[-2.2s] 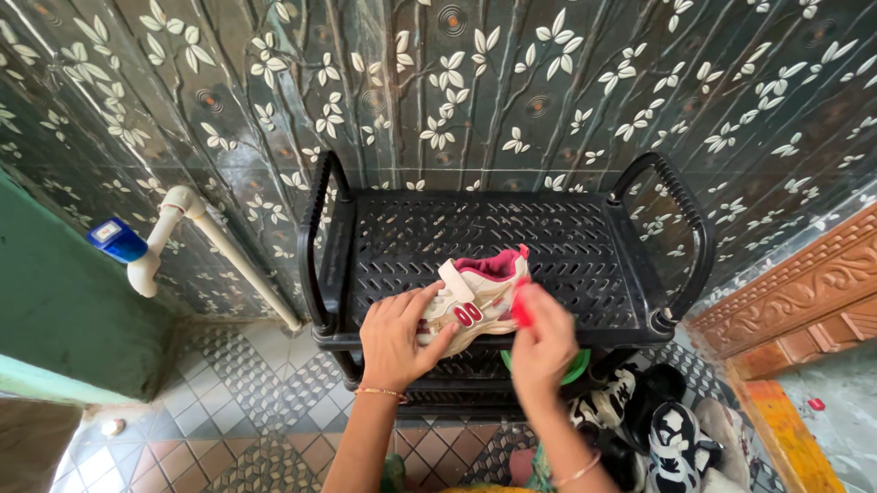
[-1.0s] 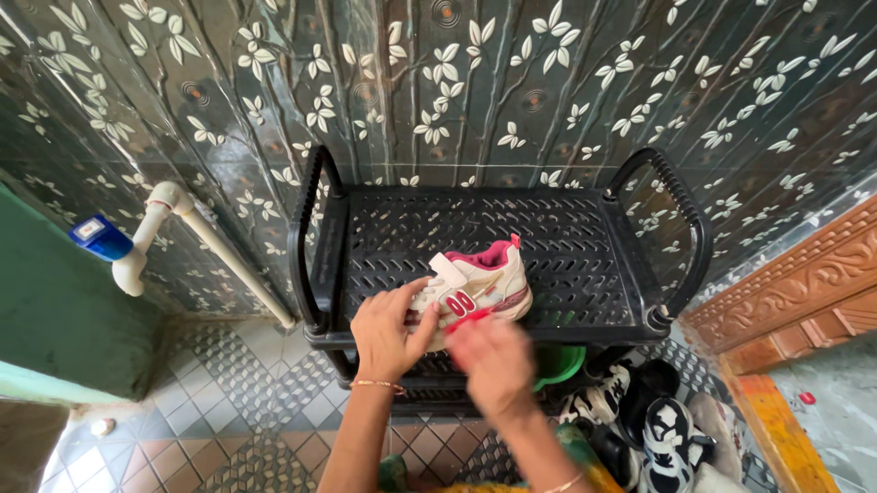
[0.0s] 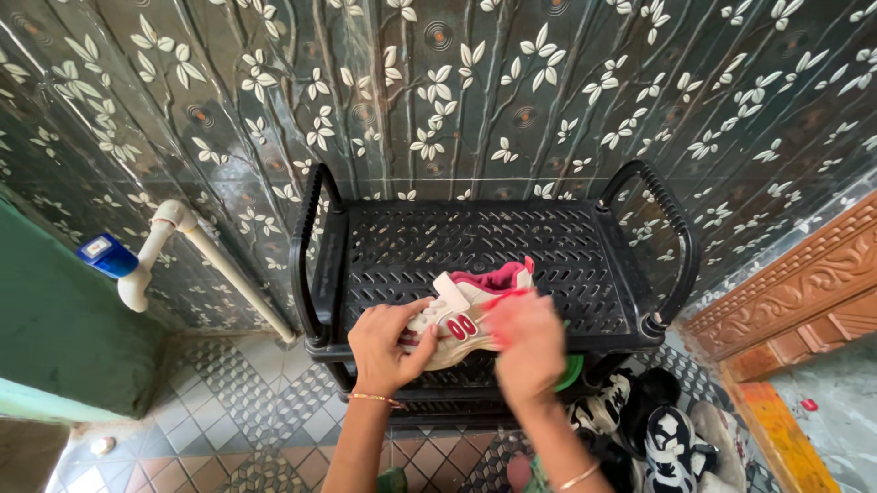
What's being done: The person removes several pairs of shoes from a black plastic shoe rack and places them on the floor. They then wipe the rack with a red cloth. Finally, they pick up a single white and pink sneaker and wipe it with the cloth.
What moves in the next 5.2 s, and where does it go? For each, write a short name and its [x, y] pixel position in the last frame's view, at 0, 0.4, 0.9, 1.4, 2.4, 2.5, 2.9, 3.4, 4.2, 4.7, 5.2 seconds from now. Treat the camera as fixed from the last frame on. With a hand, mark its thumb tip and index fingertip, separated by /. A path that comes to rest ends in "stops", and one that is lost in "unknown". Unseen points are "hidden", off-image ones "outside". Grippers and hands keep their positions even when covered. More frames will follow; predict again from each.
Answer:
white and pink sneaker: [466, 314] [467, 321] [435, 313] [428, 304] [432, 304] [434, 300] [428, 295] [395, 303] [457, 304] [454, 305] [444, 302]
red cloth: [502, 310] [549, 300] [511, 340] [469, 358] [451, 368] [467, 352] [447, 353] [430, 342] [413, 365] [433, 356] [429, 365]
left hand: [435, 327]/[430, 304] [429, 328]/[426, 305] [463, 325]/[468, 312] [436, 317]/[444, 315] [426, 317]/[433, 315] [430, 314]/[437, 312] [419, 313]/[429, 309] [387, 329]/[388, 323] [415, 318]/[419, 309] [410, 310]/[420, 308] [391, 299]/[404, 302]
right hand: [491, 335]/[493, 338] [513, 321]/[539, 279] [484, 336]/[509, 317] [471, 355]/[458, 342] [472, 373]/[454, 363] [479, 364]/[461, 352] [455, 369]/[443, 351] [435, 355]/[424, 335] [442, 354]/[425, 340] [453, 362]/[431, 346] [436, 367]/[421, 353]

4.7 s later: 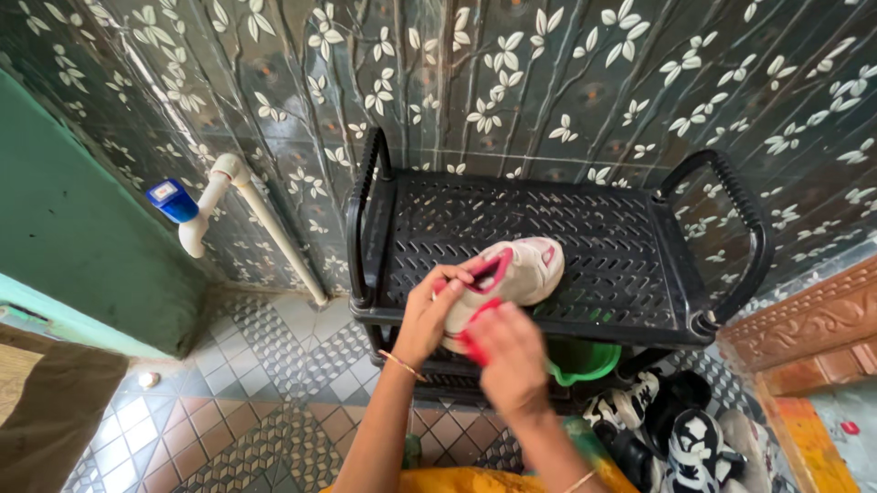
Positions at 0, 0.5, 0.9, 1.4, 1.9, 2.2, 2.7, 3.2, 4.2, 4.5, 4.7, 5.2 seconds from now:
white and pink sneaker: [503, 282] [493, 278] [492, 274] [506, 283] [504, 286] [500, 282] [497, 285] [495, 284] [504, 284] [493, 292] [497, 286] [485, 279]
red cloth: [478, 330] [472, 338] [451, 342] [476, 312] [513, 307] [478, 325] [472, 329] [451, 339] [468, 315] [519, 283] [459, 325] [446, 336]
left hand: [458, 282]/[468, 281] [441, 269]/[452, 274] [441, 269]/[453, 273] [458, 285]/[465, 288] [474, 305]/[462, 272] [475, 301]/[456, 274] [453, 291]/[449, 274] [446, 289]/[445, 273] [449, 290]/[454, 277] [451, 290]/[455, 280] [444, 289]/[449, 277] [429, 284]/[436, 273]
right hand: [497, 338]/[478, 320] [479, 341]/[466, 326] [467, 347]/[450, 334] [487, 321]/[477, 317] [521, 314]/[512, 299] [498, 326]/[488, 315] [499, 320]/[491, 317] [469, 340]/[466, 327] [489, 327]/[481, 298] [529, 296]/[520, 270] [482, 325]/[471, 310] [461, 342]/[447, 327]

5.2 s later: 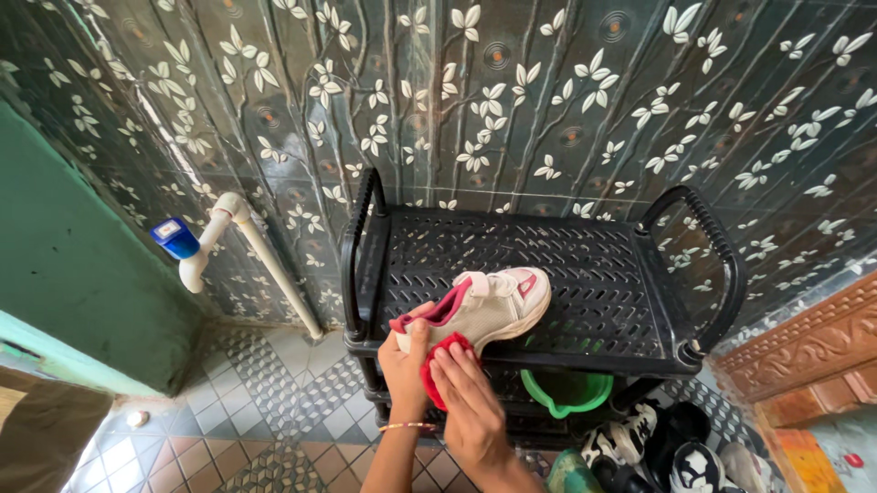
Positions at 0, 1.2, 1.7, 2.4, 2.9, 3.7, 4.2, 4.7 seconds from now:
white and pink sneaker: [477, 311] [482, 316] [477, 310] [482, 319] [494, 309] [466, 321] [464, 323] [448, 326]
red cloth: [441, 368] [472, 334] [442, 355] [576, 303] [585, 329] [549, 346] [463, 385] [464, 379]
left hand: [423, 318]/[430, 307] [419, 323]/[430, 312] [423, 324]/[431, 310] [438, 323]/[440, 305] [440, 292]/[405, 268] [480, 323]/[450, 301] [474, 317]/[452, 309] [456, 306]/[437, 308]
right hand: [457, 374]/[442, 360] [488, 347]/[476, 347] [457, 366]/[446, 355] [573, 301]/[578, 274] [570, 318]/[587, 299] [545, 348]/[549, 330] [486, 382]/[464, 367] [481, 397]/[458, 380]

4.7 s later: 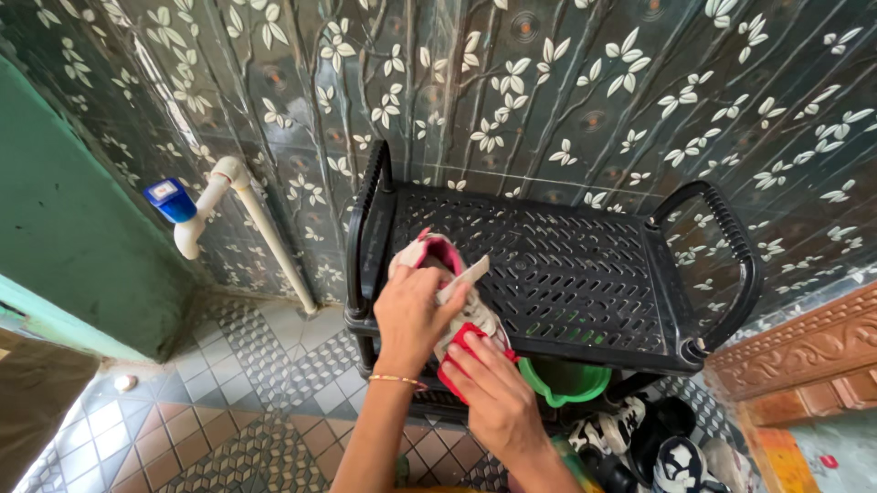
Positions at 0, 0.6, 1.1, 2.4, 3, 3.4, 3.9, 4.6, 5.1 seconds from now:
white and pink sneaker: [455, 304] [459, 304] [498, 291] [499, 303] [491, 294] [498, 298] [503, 301] [497, 295] [502, 293]
red cloth: [467, 359] [502, 353] [522, 348] [545, 323] [515, 330] [517, 355] [514, 376] [519, 356] [463, 352]
left hand: [465, 285]/[445, 285] [460, 271]/[436, 280] [515, 256]/[485, 256] [507, 335]/[460, 280] [492, 330]/[463, 277] [494, 330]/[469, 279] [492, 327]/[470, 279] [487, 328]/[467, 281] [460, 297]/[465, 271]
right hand: [483, 377]/[461, 359] [490, 383]/[469, 364] [517, 377]/[494, 352] [539, 336]/[539, 311] [525, 341]/[531, 314] [527, 376]/[523, 350] [529, 388]/[524, 370] [525, 382]/[522, 358] [471, 375]/[464, 349]

